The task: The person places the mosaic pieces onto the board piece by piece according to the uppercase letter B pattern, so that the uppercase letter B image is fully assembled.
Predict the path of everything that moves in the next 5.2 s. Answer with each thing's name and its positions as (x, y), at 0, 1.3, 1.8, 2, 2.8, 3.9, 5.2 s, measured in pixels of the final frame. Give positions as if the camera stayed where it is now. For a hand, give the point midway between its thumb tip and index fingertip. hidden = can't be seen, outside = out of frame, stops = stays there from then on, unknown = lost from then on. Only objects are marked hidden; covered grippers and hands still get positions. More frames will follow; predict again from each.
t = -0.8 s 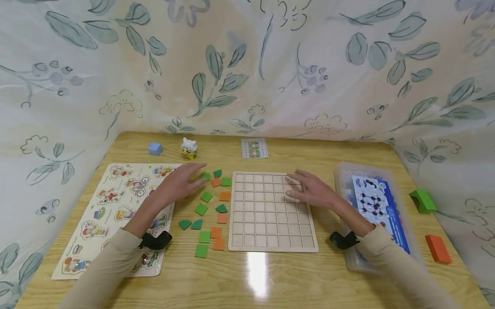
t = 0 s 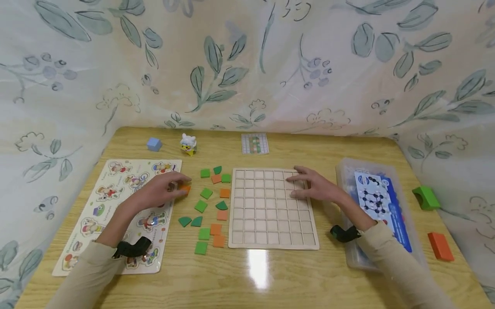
orange square mosaic tile: (185, 188) (185, 190) (192, 184) (207, 185) (227, 188) (237, 188) (259, 183)
left hand: (189, 187) (190, 193) (197, 187) (212, 188) (232, 190) (243, 191) (264, 186)

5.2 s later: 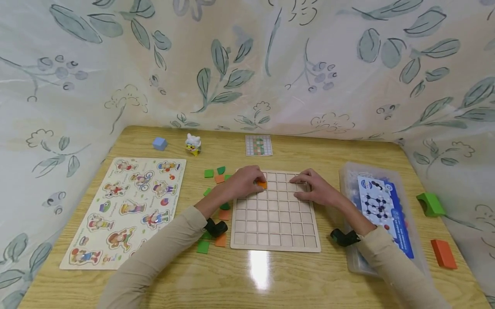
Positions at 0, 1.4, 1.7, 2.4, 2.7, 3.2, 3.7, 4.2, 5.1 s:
left hand: (267, 188) (212, 193) (190, 203) (194, 213) (196, 210) (207, 187) (213, 177) stops

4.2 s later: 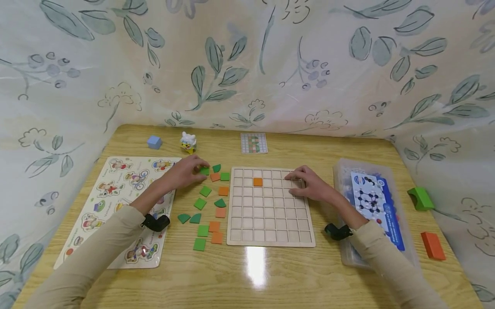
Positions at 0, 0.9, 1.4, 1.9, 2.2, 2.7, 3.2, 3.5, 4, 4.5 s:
green square mosaic tile: (205, 171) (204, 172) (205, 171) (217, 170) (222, 172) (238, 172) (246, 175) (260, 177) (269, 179) (269, 180)
left hand: (208, 173) (210, 173) (210, 173) (224, 174) (228, 175) (244, 175) (253, 180) (267, 182) (275, 184) (276, 185)

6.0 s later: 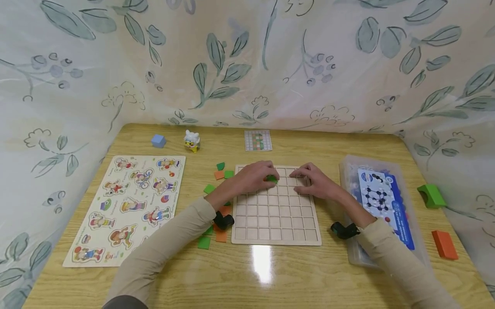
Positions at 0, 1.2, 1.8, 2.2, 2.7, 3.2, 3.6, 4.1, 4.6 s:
dark green quarter-circle mosaic tile: (220, 167) (220, 167) (220, 167) (220, 167) (220, 167) (218, 165) (219, 164) (229, 162) (270, 177)
left hand: (278, 184) (266, 180) (226, 167) (223, 169) (223, 169) (222, 168) (222, 169) (236, 167) (277, 182)

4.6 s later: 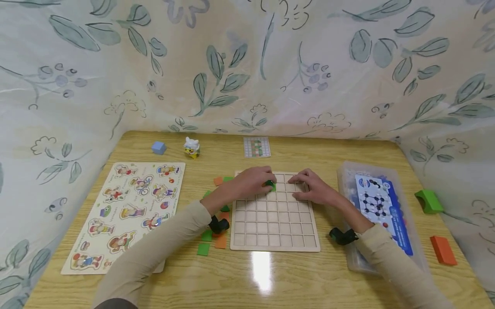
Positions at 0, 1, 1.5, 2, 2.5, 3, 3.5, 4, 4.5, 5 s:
dark green quarter-circle mosaic tile: (269, 183) (278, 184) stops
left hand: (275, 187) (286, 189) (288, 189) (288, 190) (287, 191) (286, 192) (252, 197) (197, 207) (188, 217) (200, 212)

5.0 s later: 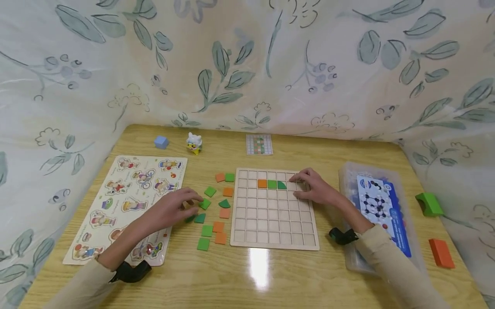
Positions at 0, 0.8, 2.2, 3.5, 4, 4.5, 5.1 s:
green square mosaic tile: (204, 204) (205, 204) (208, 199) (263, 193) stops
left hand: (201, 208) (205, 206) (213, 205) (268, 197) stops

